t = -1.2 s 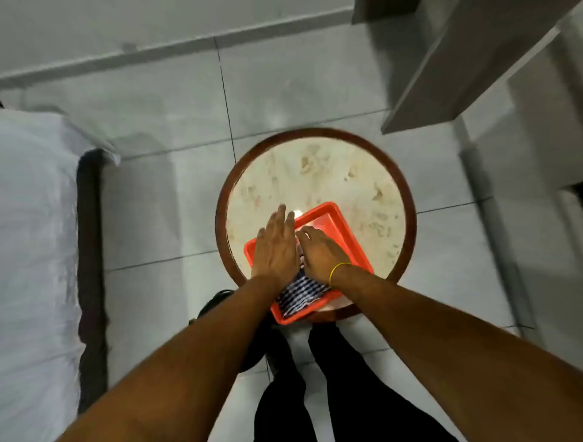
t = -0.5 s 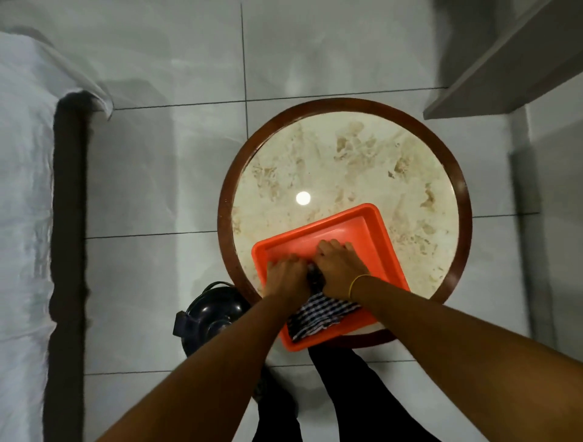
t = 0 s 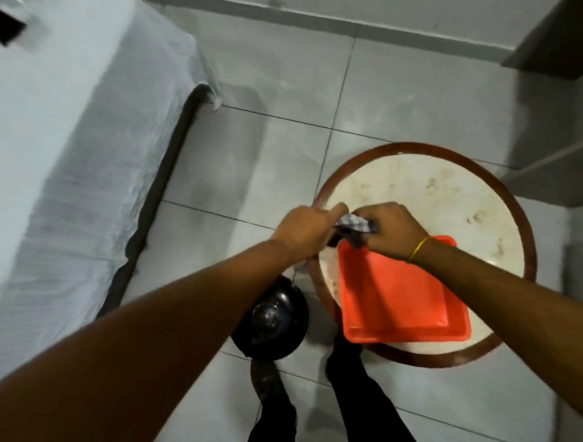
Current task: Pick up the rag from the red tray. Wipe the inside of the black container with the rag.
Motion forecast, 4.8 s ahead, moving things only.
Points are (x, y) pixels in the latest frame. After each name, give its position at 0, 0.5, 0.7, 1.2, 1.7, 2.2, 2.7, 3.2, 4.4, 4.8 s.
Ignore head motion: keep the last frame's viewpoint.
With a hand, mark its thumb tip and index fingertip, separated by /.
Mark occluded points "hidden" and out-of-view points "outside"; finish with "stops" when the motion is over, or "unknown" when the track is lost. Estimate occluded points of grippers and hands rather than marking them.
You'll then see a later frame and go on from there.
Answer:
navy and white striped rag: (352, 228) (249, 287) (261, 304) (262, 308) (271, 311) (288, 318) (267, 320) (268, 324) (264, 312) (261, 323)
left hand: (336, 226)/(340, 206) (245, 307)/(251, 292) (262, 341)/(264, 326) (225, 282)/(227, 289) (235, 287)/(234, 298) (235, 288)/(232, 297) (236, 285)/(235, 297) (237, 285)/(236, 294) (237, 287)/(231, 298) (235, 288)/(230, 297)
right hand: (357, 234)/(362, 236) (271, 306)/(260, 294) (277, 344)/(268, 317) (236, 322)/(239, 296) (250, 319)/(253, 295) (276, 310)/(298, 300) (263, 353)/(243, 344) (274, 355)/(254, 356) (246, 330)/(240, 306) unknown

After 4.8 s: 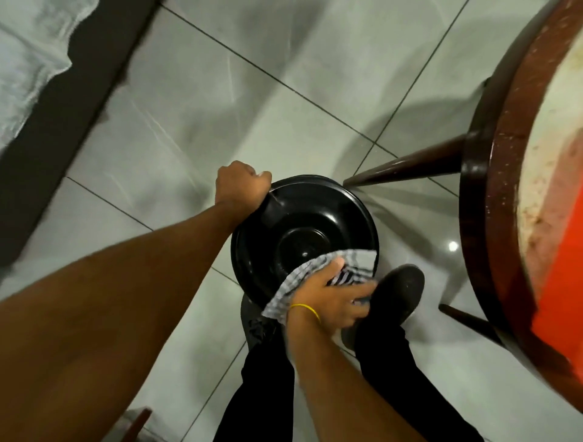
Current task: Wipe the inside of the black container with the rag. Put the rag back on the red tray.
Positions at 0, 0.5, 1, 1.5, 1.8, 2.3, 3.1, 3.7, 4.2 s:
navy and white striped rag: (294, 249) (282, 267) (271, 285) (332, 235) (299, 244) (290, 247) (330, 209) (524, 186) outside
left hand: (259, 178)/(248, 190) (264, 177)/(250, 189) (263, 178)/(251, 190) (261, 177)/(250, 193) (263, 175)/(254, 192) (260, 177)/(251, 194) (329, 200)/(313, 175) (472, 167)/(471, 126) outside

